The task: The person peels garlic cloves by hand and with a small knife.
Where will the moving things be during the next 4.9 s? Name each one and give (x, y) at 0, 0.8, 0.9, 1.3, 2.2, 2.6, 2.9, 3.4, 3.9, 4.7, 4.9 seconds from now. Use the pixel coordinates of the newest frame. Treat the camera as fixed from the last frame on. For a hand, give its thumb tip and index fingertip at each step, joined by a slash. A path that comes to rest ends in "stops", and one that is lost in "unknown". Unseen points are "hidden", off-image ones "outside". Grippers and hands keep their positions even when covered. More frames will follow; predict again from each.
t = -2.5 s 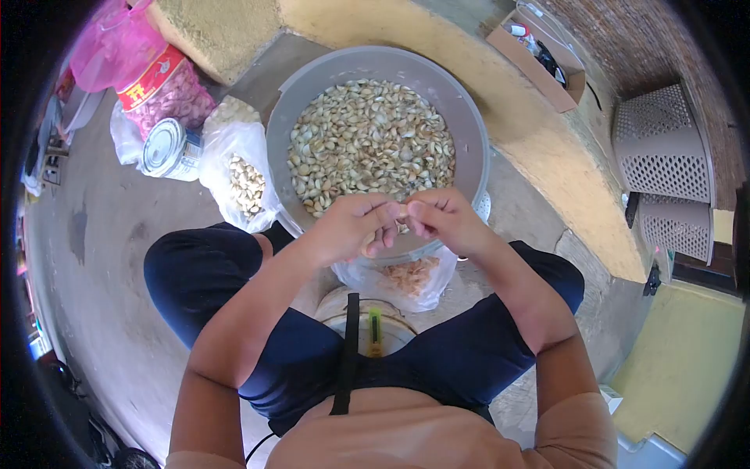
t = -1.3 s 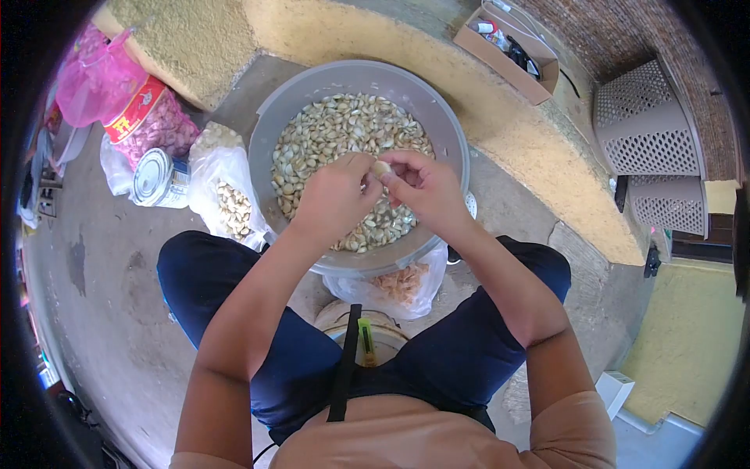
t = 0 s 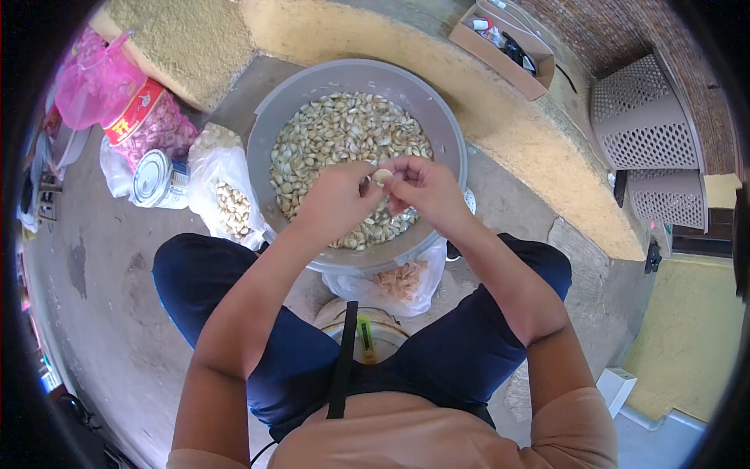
garlic clove: (382, 176) (397, 184) (397, 183) (397, 182) (404, 172) (398, 176) (397, 176) (397, 162) (402, 175) (410, 184) (416, 186)
left hand: (374, 187)/(373, 179) (392, 193)/(383, 192) (392, 193)/(382, 193) (392, 189)/(382, 191) (399, 176)/(396, 174) (397, 175)/(392, 184) (395, 172)/(391, 185) (383, 158)/(387, 168) (395, 173)/(396, 177) (402, 180)/(408, 177) (406, 179)/(414, 178)
right hand: (385, 180)/(379, 171) (400, 190)/(394, 182) (400, 189)/(394, 183) (402, 185)/(396, 183) (422, 178)/(411, 183) (411, 190)/(414, 176) (411, 190)/(415, 181) (418, 171)/(423, 162) (409, 183)/(410, 195) (424, 187)/(439, 202) (432, 188)/(448, 205)

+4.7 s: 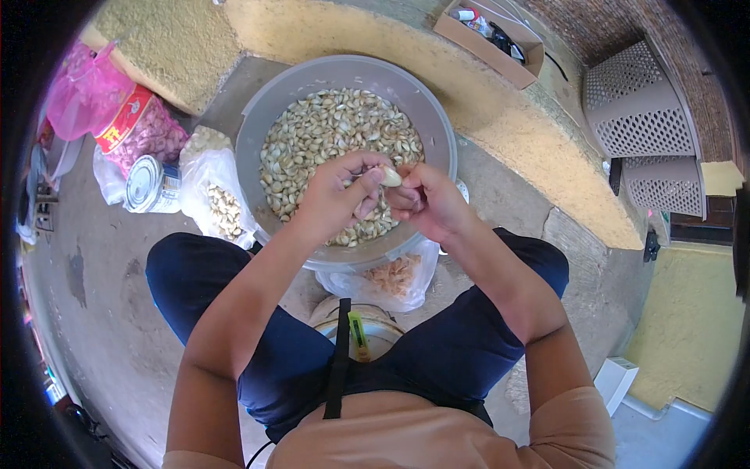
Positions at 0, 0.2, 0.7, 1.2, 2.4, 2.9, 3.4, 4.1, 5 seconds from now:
left hand: (381, 173)/(388, 169) (384, 171)/(394, 170) (375, 162)/(389, 152) (382, 162)/(391, 158) (384, 178)/(380, 167) (377, 186)/(375, 176) (374, 182)/(380, 177) (375, 178)/(372, 173) (373, 176)/(372, 167)
right hand: (405, 179)/(421, 194) (412, 179)/(429, 197) (406, 177)/(397, 173) (404, 181)/(404, 167) (386, 178)/(390, 161) (397, 180)/(394, 175) (415, 239)/(415, 240) (423, 267)/(417, 263) (394, 174)/(393, 164)

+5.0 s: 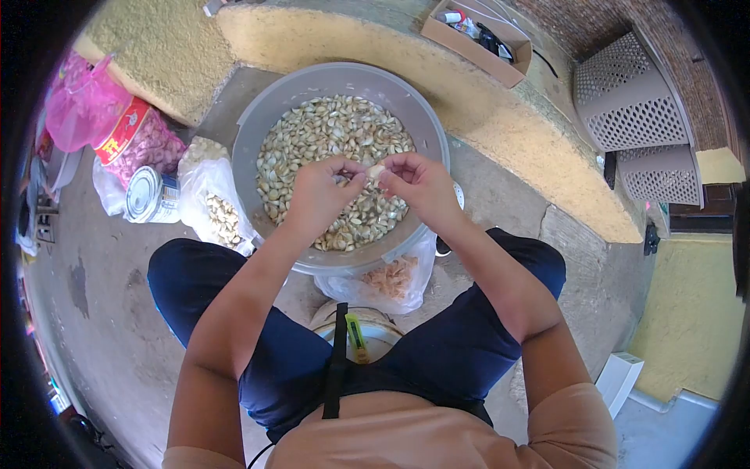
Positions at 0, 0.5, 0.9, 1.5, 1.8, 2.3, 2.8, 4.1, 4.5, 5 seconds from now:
garlic clove: (376, 171) (371, 177) (352, 162) hidden hidden hidden hidden hidden hidden hidden
garlic clove: hidden hidden hidden hidden hidden hidden hidden (419, 155) (394, 210) (374, 259)
left hand: (362, 179)/(361, 170) (360, 180)/(359, 181) (359, 177)/(353, 183) (301, 127)/(300, 141) (309, 131)/(312, 147) (326, 174)/(325, 173) (334, 180)/(336, 174) (410, 168)/(423, 144) (379, 226)/(377, 209) (370, 266)/(364, 267)
right hand: (382, 176)/(381, 166) (380, 174)/(367, 167) (372, 176)/(365, 169) (375, 174)/(372, 175) (365, 187)/(366, 188) (374, 197)/(374, 192) (422, 173)/(416, 160) (418, 153)/(405, 152) (392, 224)/(387, 197) (375, 275)/(371, 247)

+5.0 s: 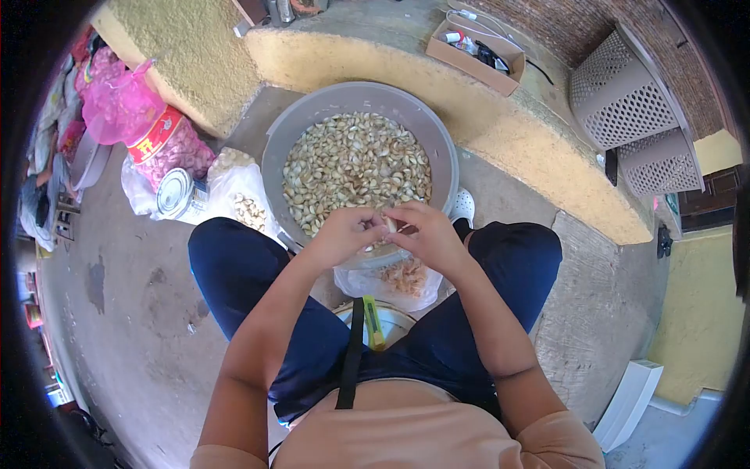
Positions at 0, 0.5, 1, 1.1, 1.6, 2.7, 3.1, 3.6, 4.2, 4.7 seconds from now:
garlic clove: (389, 224) (394, 230) (401, 226) (405, 214) (401, 213) (403, 192) (399, 199) (417, 183) hidden hidden
left hand: (385, 231)/(381, 233) (383, 236)/(377, 240) (382, 231)/(378, 240) (386, 221)/(382, 230) (393, 220)/(388, 231) (389, 211)/(387, 219) (390, 201)/(391, 210) (396, 214)/(391, 222) (407, 253)/(413, 244) (410, 283)/(422, 272)
right hand: (389, 238)/(386, 213) (396, 231)/(384, 225) (402, 229)/(392, 227) (406, 224)/(397, 214) (402, 222)/(396, 211) (410, 195)/(401, 189) (403, 200)/(396, 194) (423, 185)/(414, 182) (431, 202)/(423, 208) (424, 210)/(423, 217)

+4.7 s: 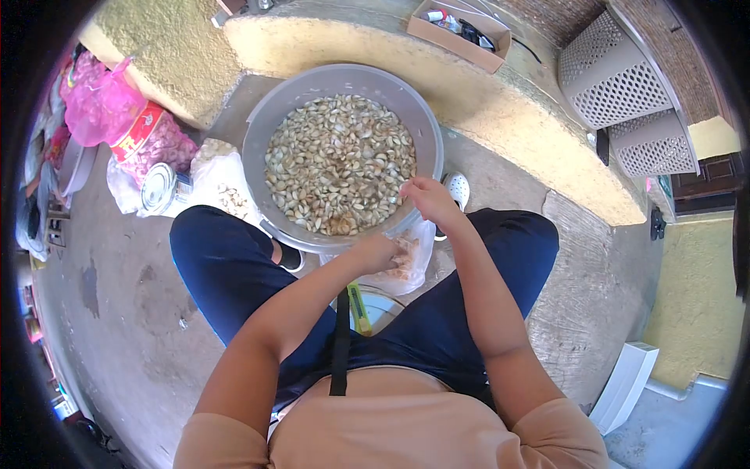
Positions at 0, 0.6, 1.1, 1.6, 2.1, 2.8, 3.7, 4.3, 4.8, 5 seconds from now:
left hand: (395, 266)/(406, 254) (388, 265)/(389, 265) (404, 261)/(411, 251) (391, 241)/(398, 226) (393, 228)/(390, 194) (344, 169)/(356, 172) (363, 169)/(366, 171) (363, 176)/(360, 178) (365, 179)/(361, 180) (361, 173)/(366, 177)
right hand: (404, 189)/(404, 196) (384, 213)/(384, 221) (284, 178)/(290, 181) (405, 215)/(399, 218) (398, 199)/(393, 199) (380, 198)/(377, 200) (384, 182)/(384, 170) (377, 182)/(377, 168) (372, 183)/(366, 177) (371, 182)/(361, 173)

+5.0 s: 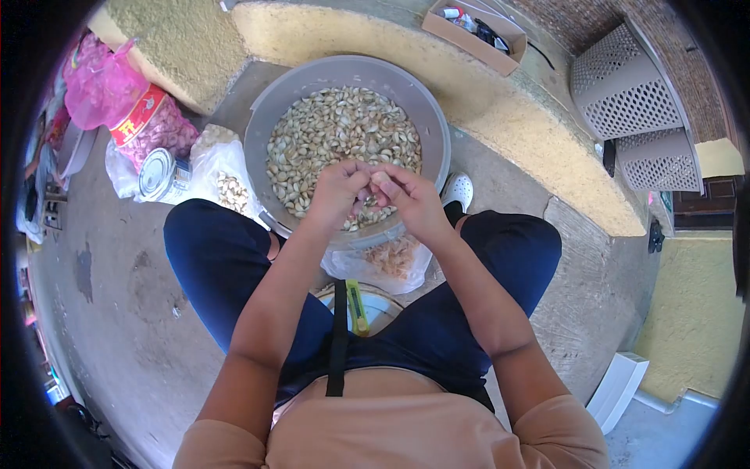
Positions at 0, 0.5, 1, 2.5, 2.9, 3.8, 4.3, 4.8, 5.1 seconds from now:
garlic clove: (379, 178) (381, 173) (389, 166) (389, 170) (387, 171) (383, 178) (382, 174) (388, 179) (390, 185)
left hand: (369, 172)/(375, 177) (372, 171)/(375, 176) (363, 164)/(377, 168) (377, 173)/(374, 170) (379, 179)/(377, 178) (366, 170)/(366, 174) (376, 178)/(374, 171) (377, 186)/(375, 175) (378, 188)/(376, 182)
right hand: (381, 183)/(370, 173) (381, 178)/(375, 171) (403, 162)/(382, 159) (397, 167)/(386, 161) (394, 167)/(384, 162) (391, 171)/(377, 170) (382, 182)/(379, 174) (390, 189)/(389, 176) (392, 190)/(389, 180)

